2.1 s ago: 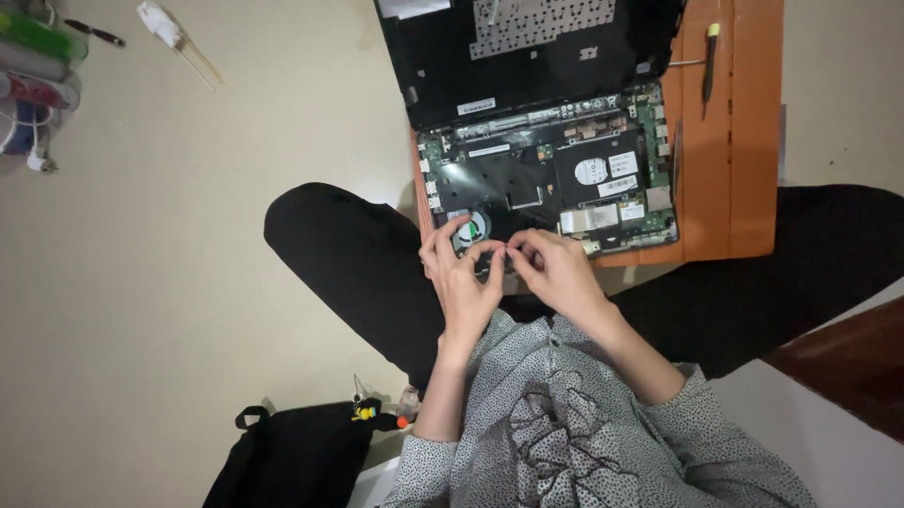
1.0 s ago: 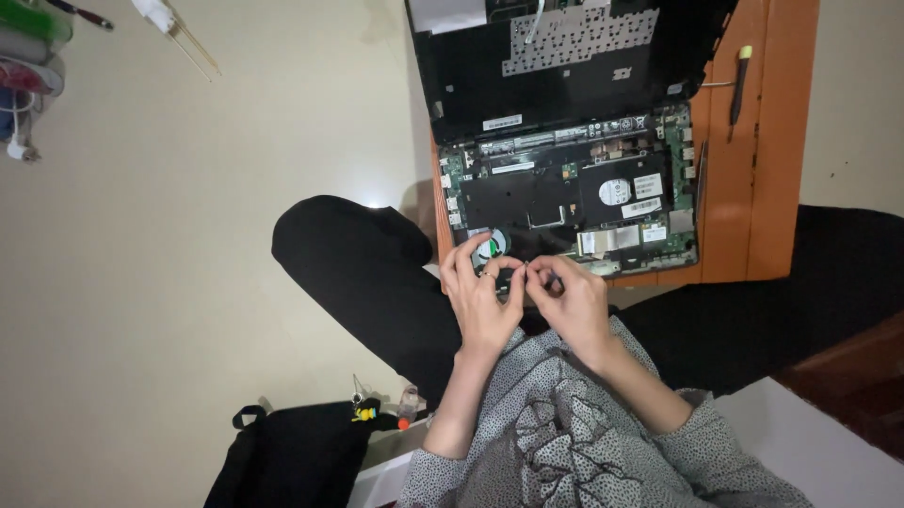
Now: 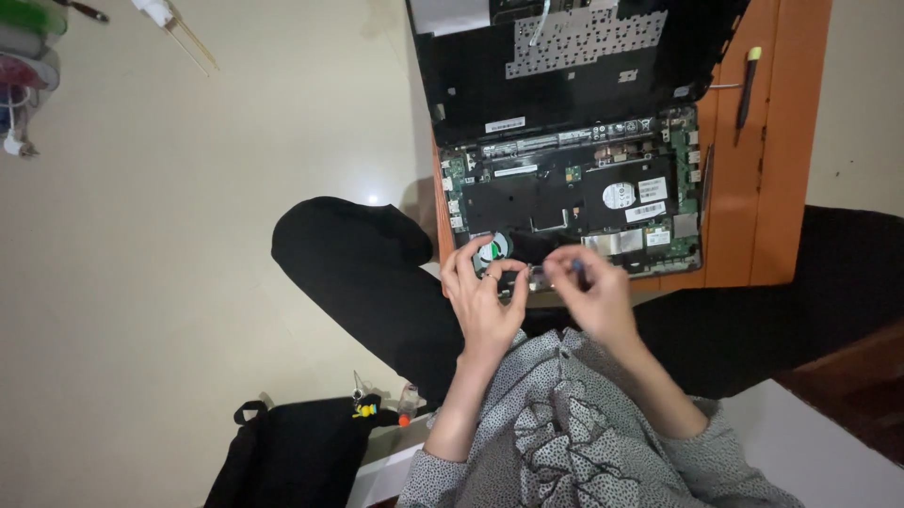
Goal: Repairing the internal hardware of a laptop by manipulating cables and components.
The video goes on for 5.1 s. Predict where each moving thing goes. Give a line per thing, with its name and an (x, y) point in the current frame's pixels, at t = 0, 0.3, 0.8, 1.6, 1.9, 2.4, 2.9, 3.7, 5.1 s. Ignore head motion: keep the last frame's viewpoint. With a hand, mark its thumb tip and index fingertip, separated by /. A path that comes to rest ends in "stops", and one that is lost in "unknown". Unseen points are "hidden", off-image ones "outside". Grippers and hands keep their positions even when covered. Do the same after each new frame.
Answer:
black screwdriver with blue cap: (569, 268) (601, 246) (579, 253) (569, 260) (561, 267) (560, 272) (561, 279) (557, 276) (555, 274)
left hand: (526, 269)/(521, 270) (526, 269)/(519, 272) (524, 277)/(524, 270) (523, 270)/(522, 251) (520, 267)/(521, 253) (538, 274)/(531, 268) stops
right hand: (551, 270)/(550, 258) (608, 255)/(606, 219) (593, 248)/(574, 246) (549, 269)/(548, 261) (546, 268)/(546, 266) (537, 269)/(550, 273) (550, 279)/(546, 275) stops

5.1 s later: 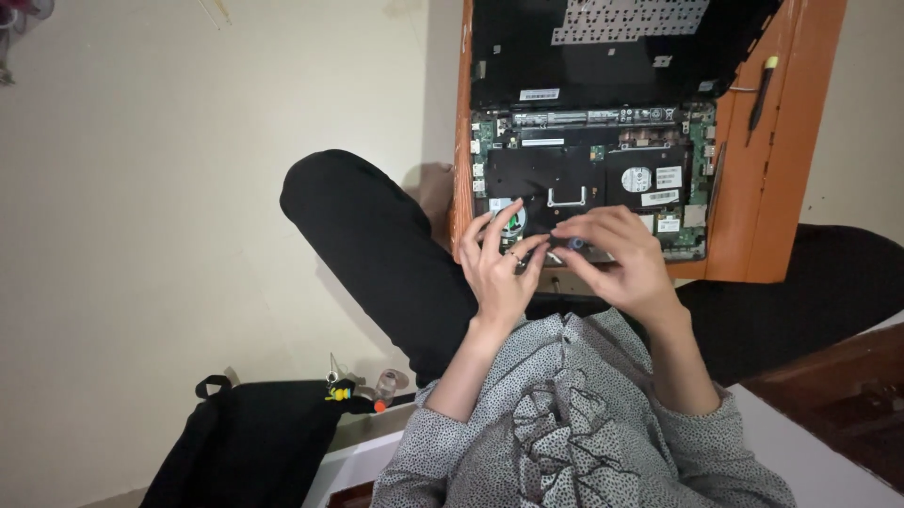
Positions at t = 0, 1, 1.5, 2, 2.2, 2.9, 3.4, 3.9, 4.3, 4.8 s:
black screwdriver with blue cap: (571, 244) (571, 250) (575, 246) (828, 222) (872, 204) (801, 181) (692, 214) (598, 212) (582, 213) (589, 216)
left hand: (547, 241)/(546, 239) (550, 244)/(548, 233) (551, 241)/(550, 238) (550, 244)/(537, 210) (535, 241)/(507, 202) (532, 234)/(498, 199) (526, 232)/(538, 199) (541, 225)/(526, 204) (538, 219)/(521, 192) (479, 226)/(484, 189)
right hand: (559, 248)/(561, 237) (563, 248)/(559, 242) (557, 242)/(565, 239) (850, 211)/(829, 212) (850, 200)/(843, 199) (784, 192)/(792, 197) (659, 207)/(667, 201) (580, 220)/(579, 208) (571, 221)/(568, 210) (570, 217)/(569, 207)

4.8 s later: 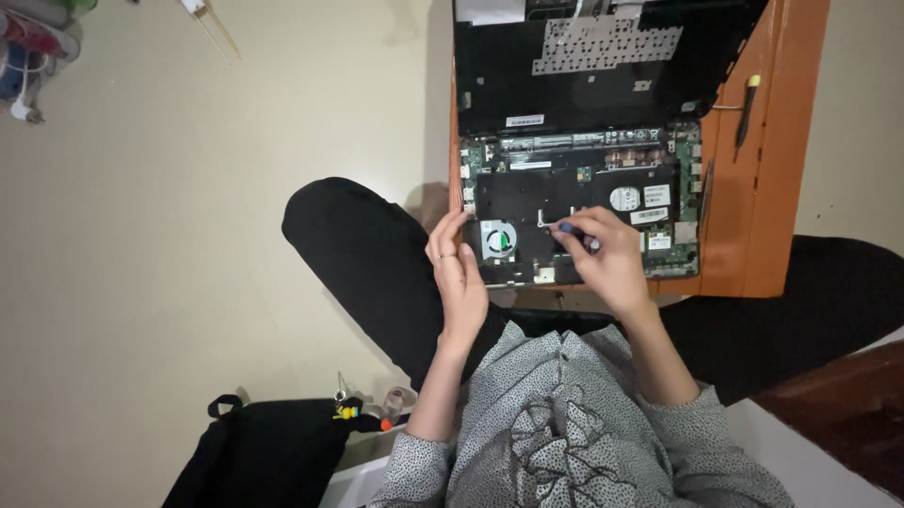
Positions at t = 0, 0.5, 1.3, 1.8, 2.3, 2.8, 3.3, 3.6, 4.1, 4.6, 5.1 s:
black screwdriver with blue cap: (576, 233) (713, 243) (721, 264) (700, 261) (705, 259) (705, 259) (634, 241) (609, 232) (587, 231) (571, 232) (581, 218)
left hand: (469, 244)/(473, 210) (481, 268)/(466, 215) (510, 235)/(480, 194) (512, 241)/(519, 208) (510, 248)/(477, 209) (570, 248)/(583, 216) (539, 242)/(561, 195) (536, 245)/(580, 221) (540, 243)/(577, 232) stops
right hand: (558, 234)/(557, 225) (701, 233)/(701, 217) (709, 245)/(713, 244) (698, 250)/(699, 243) (707, 248)/(703, 242) (702, 246)/(702, 243) (621, 243)/(620, 228) (612, 235)/(610, 216) (595, 221)/(599, 209) (594, 217)/(588, 184) (595, 233)/(599, 197)

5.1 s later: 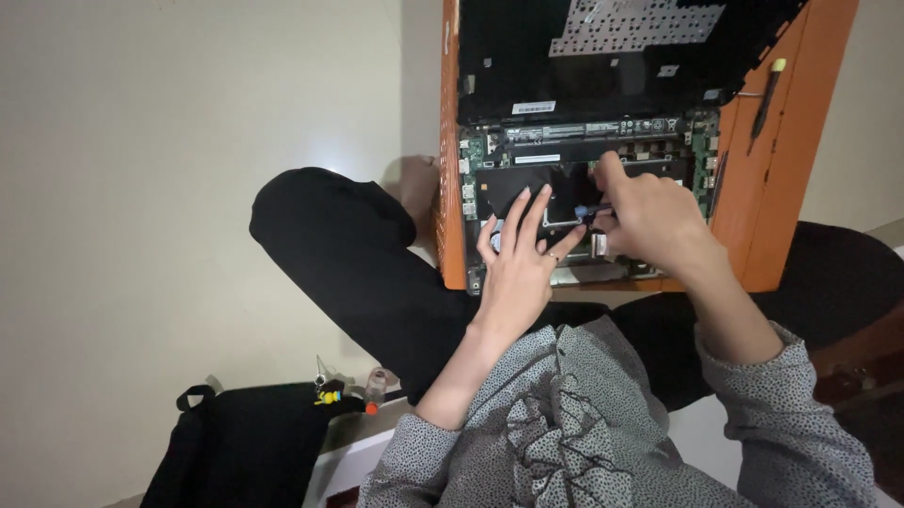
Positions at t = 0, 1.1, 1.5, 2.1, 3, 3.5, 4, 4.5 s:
black screwdriver with blue cap: (592, 210) (621, 252) (611, 258) (605, 267) (595, 263) stops
left hand: (545, 242)/(587, 227) (587, 245)/(589, 238) (596, 243)/(591, 242) (602, 239)/(598, 238) (591, 238)/(591, 232) stops
right hand: (606, 226)/(612, 188) (600, 245)/(605, 235) (596, 248)/(598, 243) (594, 249)/(596, 247) (595, 244)/(595, 239) (593, 245)/(592, 239) (597, 251)/(592, 243) (598, 260)/(590, 250)

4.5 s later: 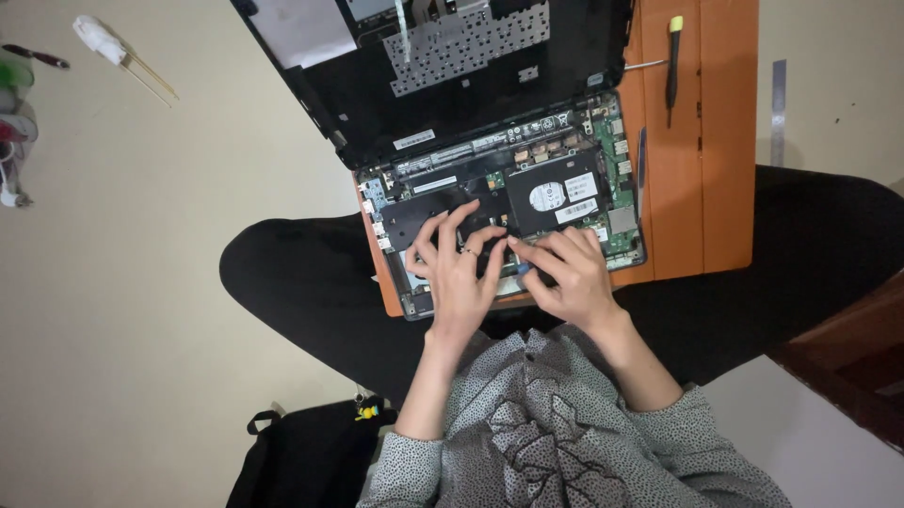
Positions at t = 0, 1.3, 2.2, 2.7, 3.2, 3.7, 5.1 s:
black screwdriver with blue cap: (525, 267) (533, 264) (531, 266) (530, 268) (528, 270) (526, 264) (607, 274)
left hand: (503, 238)/(502, 234) (506, 236)/(498, 245) (503, 244)/(499, 244) (509, 242)/(502, 241) (509, 241)/(502, 240) (508, 239)/(501, 240) (503, 239)/(485, 226)
right hand: (529, 260)/(517, 252) (542, 248)/(528, 242) (536, 246)/(526, 242) (527, 249)/(523, 247) (530, 247)/(523, 246) (524, 244)/(519, 241) (595, 245)/(566, 224)

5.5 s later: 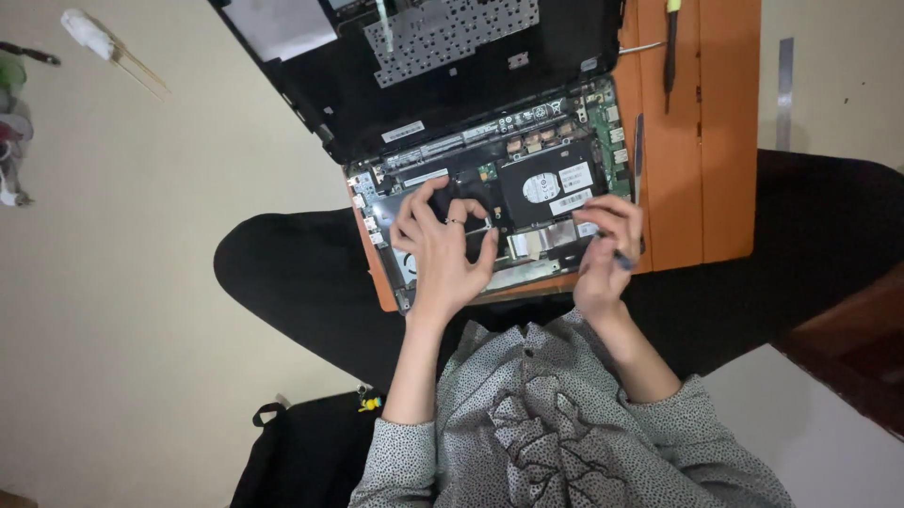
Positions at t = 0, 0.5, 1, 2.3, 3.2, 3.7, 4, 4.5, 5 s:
black screwdriver with blue cap: (619, 257) (549, 231) (550, 220) (533, 226) (526, 229) (534, 224) (573, 196) (593, 194) (601, 198)
left hand: (496, 232)/(480, 217) (490, 235)/(477, 214) (490, 237)/(477, 221) (509, 232)/(501, 219) (504, 227)/(499, 226) (504, 229)/(500, 223) (503, 231)/(497, 222) (506, 218)/(501, 219) (502, 207)/(497, 212)
right hand: (612, 239)/(569, 213) (521, 234)/(514, 225) (525, 221)/(529, 225) (523, 226)/(519, 222) (513, 233)/(511, 222) (517, 227)/(518, 218) (551, 196)/(560, 195) (579, 184)/(587, 191) (594, 183)/(600, 189)

